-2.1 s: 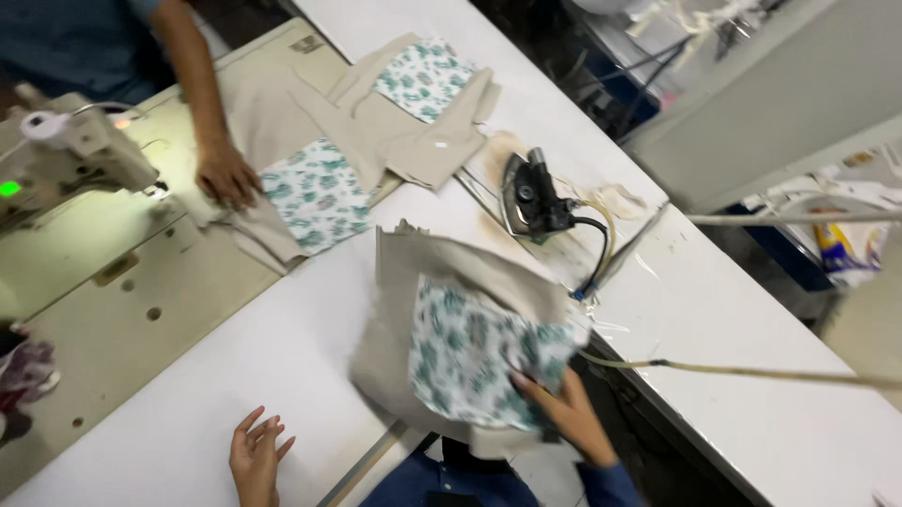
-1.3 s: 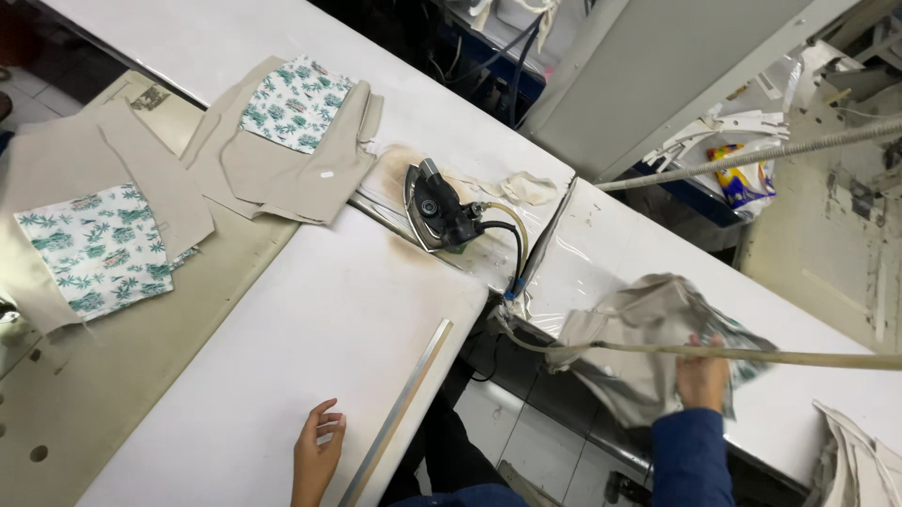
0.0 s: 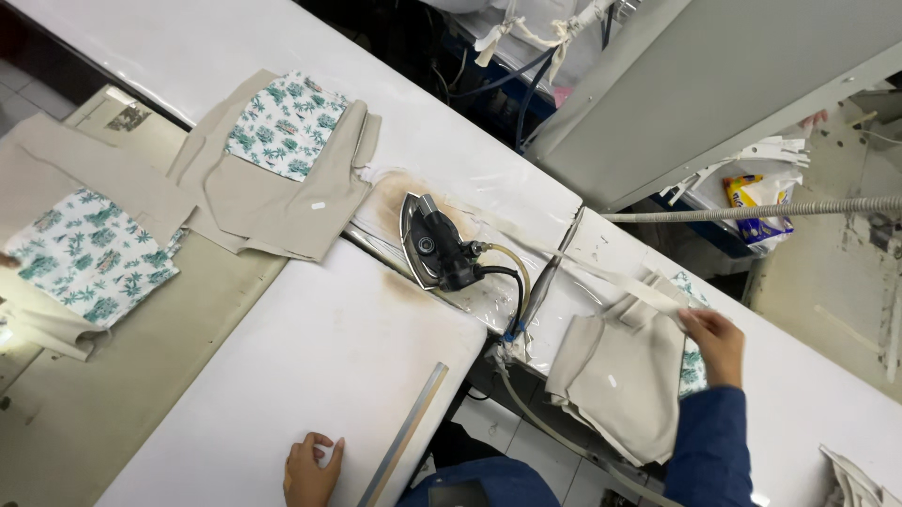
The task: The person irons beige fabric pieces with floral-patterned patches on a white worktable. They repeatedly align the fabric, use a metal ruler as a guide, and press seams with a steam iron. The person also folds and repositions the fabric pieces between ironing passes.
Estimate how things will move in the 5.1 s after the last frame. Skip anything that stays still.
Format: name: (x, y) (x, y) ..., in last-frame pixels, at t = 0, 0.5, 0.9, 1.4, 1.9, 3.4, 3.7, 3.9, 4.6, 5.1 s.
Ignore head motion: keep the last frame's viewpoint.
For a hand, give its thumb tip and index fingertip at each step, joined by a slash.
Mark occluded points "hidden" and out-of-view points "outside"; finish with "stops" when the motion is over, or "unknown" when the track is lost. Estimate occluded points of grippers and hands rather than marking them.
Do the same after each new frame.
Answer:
beige shorts piece with floral pockets: (279, 165) (279, 165) (267, 171) (270, 161) (329, 297) outside outside outside outside (215, 482)
narrow beige fabric strip: (620, 279) (588, 332) stops
left hand: (340, 439)/(331, 449) (321, 454)/(313, 451) (271, 470)/(252, 484) (258, 477)/(247, 494) (261, 495)/(248, 496) outside outside outside outside outside
right hand: (678, 313)/(685, 312) (494, 411)/(499, 416) (313, 243)/(330, 231) (291, 194)/(300, 188) (349, 279)/(344, 267) outside (384, 423)/(371, 400) (431, 371)/(421, 346) (342, 317)/(310, 299) (391, 378)/(395, 361)

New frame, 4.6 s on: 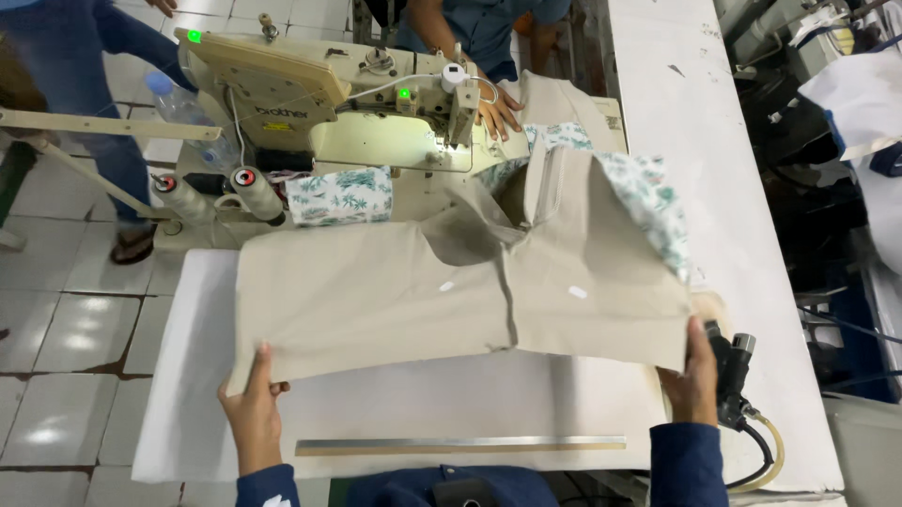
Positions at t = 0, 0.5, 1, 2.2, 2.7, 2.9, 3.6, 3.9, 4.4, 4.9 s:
beige shorts piece with floral pockets: (472, 275) (458, 317) stops
black steam iron: (730, 373) (730, 373) (730, 373) (730, 373) (730, 373) (705, 370) (646, 431) (618, 437) (539, 428) (540, 426)
long metal ruler: (461, 445) (461, 445) (534, 417) (474, 389) (493, 386) (495, 389) (485, 386) (480, 389) (477, 394) (420, 394)
left hand: (265, 345)/(247, 353) (293, 416)/(287, 415) (482, 418)/(478, 417) (587, 407)/(584, 406) (591, 409)/(593, 414) (587, 409)/(592, 414) (584, 408)/(583, 405) (540, 408)/(530, 407) (478, 401)/(474, 392) (414, 403)/(412, 396)
right hand: (684, 333)/(674, 303) (594, 398)/(604, 392) (585, 418)/(585, 412) (599, 419)/(606, 408) (645, 393)/(650, 383) (718, 341)/(756, 351) (638, 442)/(653, 442) (609, 449)/(623, 446) (526, 440)/(547, 440) (527, 435)/(548, 442)

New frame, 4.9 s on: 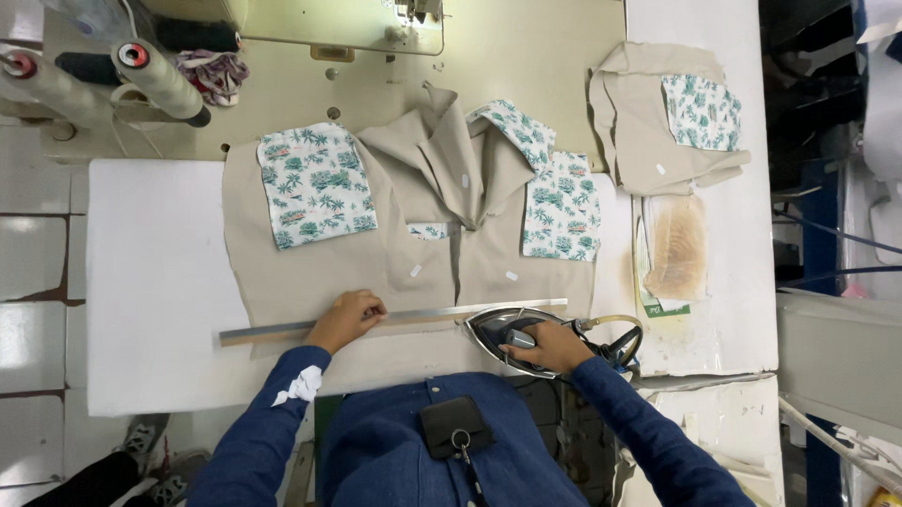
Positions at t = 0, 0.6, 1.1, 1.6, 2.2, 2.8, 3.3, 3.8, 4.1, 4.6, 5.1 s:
black steam iron: (517, 338) (491, 338) (458, 342) (397, 343) (351, 342) (322, 348) (306, 350) (263, 354) (487, 339) (673, 278) (674, 269)
long metal ruler: (395, 317) (394, 319) (390, 318) (386, 321) (377, 320) (369, 321) (368, 318) (381, 315) (394, 314) (422, 333) (423, 359)
left hand: (388, 323)/(386, 316) (439, 325)/(437, 322) (383, 330)/(373, 329) (338, 335)/(329, 335) (283, 340)/(276, 344) (252, 341)/(253, 343) (248, 344)/(247, 339) (158, 296)/(155, 283) (383, 300)/(387, 290) (445, 330)/(451, 327) (321, 254)/(331, 254)
right hand: (505, 349)/(525, 353) (477, 356)/(501, 352) (440, 363)/(467, 356) (369, 365)/(400, 357) (316, 364)/(351, 353) (283, 382)/(317, 360) (258, 384)/(300, 363) (215, 387)/(259, 370) (473, 332)/(483, 336) (704, 233)/(689, 268) (353, 189)/(368, 169)

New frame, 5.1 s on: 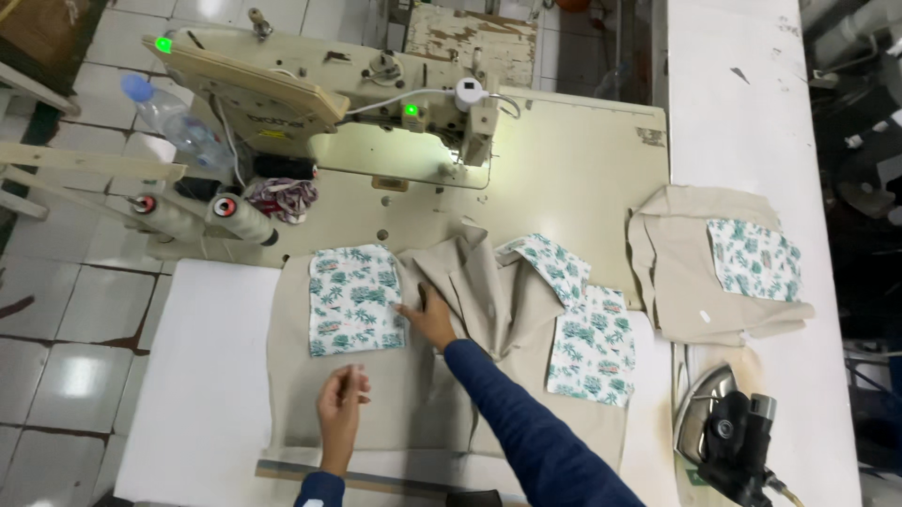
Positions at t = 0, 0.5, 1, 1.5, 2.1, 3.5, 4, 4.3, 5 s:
beige shorts piece with floral pockets: (451, 345) (456, 365) (453, 367) (455, 368) (445, 382) (457, 398) (440, 326) (443, 316) (439, 323)
left hand: (354, 377)/(364, 376) (315, 471)/(332, 448) (326, 460)/(304, 430) (333, 463)/(321, 437) (293, 443)/(318, 423) (298, 398)/(296, 396) (385, 311)/(361, 281) (301, 390)/(275, 384) (253, 393)/(253, 405)
right hand: (395, 312)/(413, 290) (413, 364)/(412, 344) (427, 348)/(419, 330) (494, 307)/(494, 299) (435, 342)/(433, 333) outside/(724, 496) (601, 311)/(615, 278) (598, 402)/(616, 395) (630, 412)/(635, 422)

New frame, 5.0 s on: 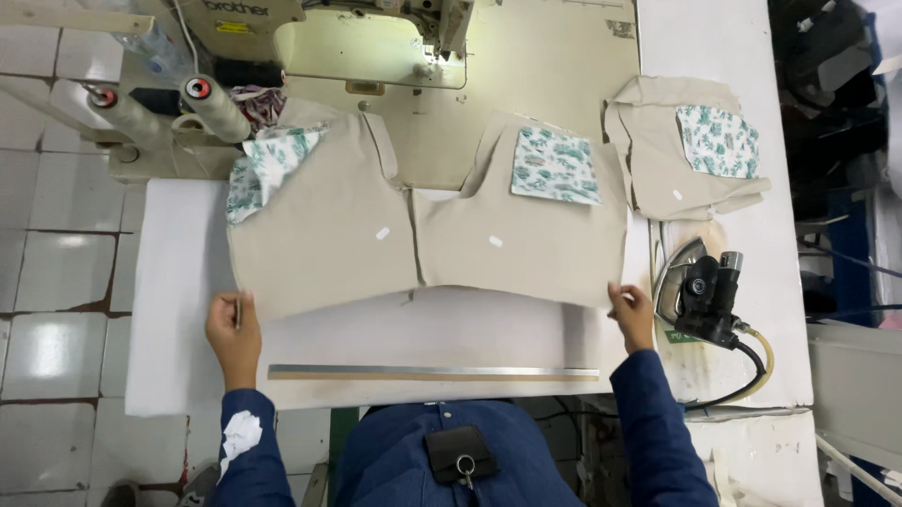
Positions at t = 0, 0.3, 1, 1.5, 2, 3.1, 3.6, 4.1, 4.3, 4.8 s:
beige shorts piece with floral pockets: (423, 218) (429, 254) stops
black steam iron: (699, 292) (699, 292) (699, 292) (699, 292) (699, 292) (621, 376) (545, 372) (491, 366) (468, 363) (456, 362)
long metal ruler: (433, 373) (433, 373) (397, 341) (438, 327) (436, 329) (446, 329) (451, 334) (451, 337) (449, 336) (419, 335)
left hand: (245, 294)/(247, 306) (275, 333)/(258, 325) (392, 344)/(375, 338) (501, 357)/(501, 344) (573, 350)/(574, 347) (545, 352)/(541, 345) (471, 343)/(460, 341) (426, 349)/(421, 348) (425, 340)/(420, 338) (376, 340)/(370, 336)
right hand: (607, 283)/(612, 292) (593, 334)/(607, 334) (490, 338)/(490, 333) (585, 349)/(592, 341) (593, 350)/(595, 347) (607, 385)/(615, 381) (527, 384)/(539, 377) (468, 379)/(485, 373) (442, 379)/(459, 369) (429, 375)/(446, 368)

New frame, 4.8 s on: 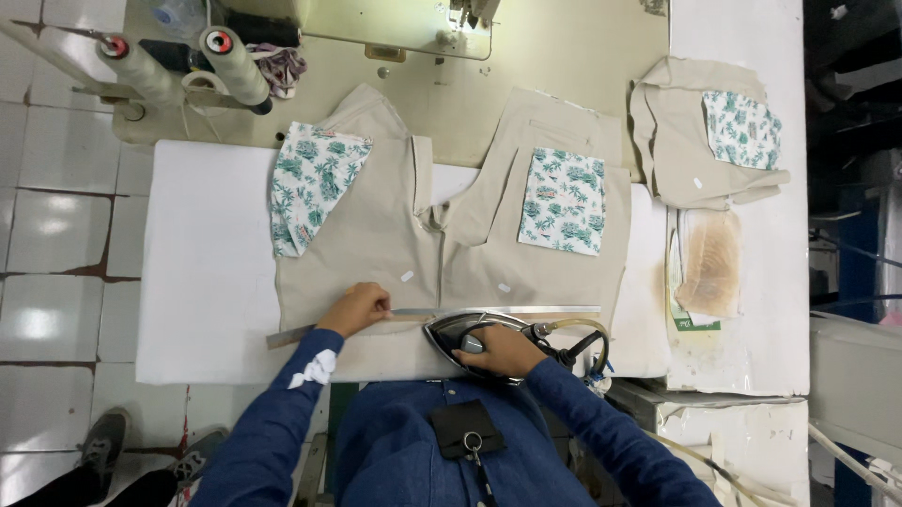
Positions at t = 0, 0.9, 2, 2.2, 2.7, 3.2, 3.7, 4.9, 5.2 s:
black steam iron: (475, 342) (441, 342) (359, 343) (341, 347) (330, 347) (320, 340) (666, 342) (721, 286) (721, 286)
long metal ruler: (434, 314) (403, 320) (404, 314) (401, 315) (402, 316) (402, 316) (400, 316) (481, 352) hidden
left hand: (391, 317)/(385, 313) (382, 328)/(370, 328) (299, 329)/(287, 332) (290, 328)/(280, 332) (207, 367)/(211, 364) (250, 351)/(250, 342) (434, 312)/(428, 313) (354, 177)/(364, 158) (360, 149)/(362, 131)
right hand: (450, 355)/(464, 349) (412, 360)/(432, 352) (322, 363)/(352, 353) (310, 381)/(339, 358) (284, 368)/(313, 351) (272, 366)/(311, 351) (663, 295)/(662, 322) (561, 197)/(568, 168) (550, 172)/(554, 158)

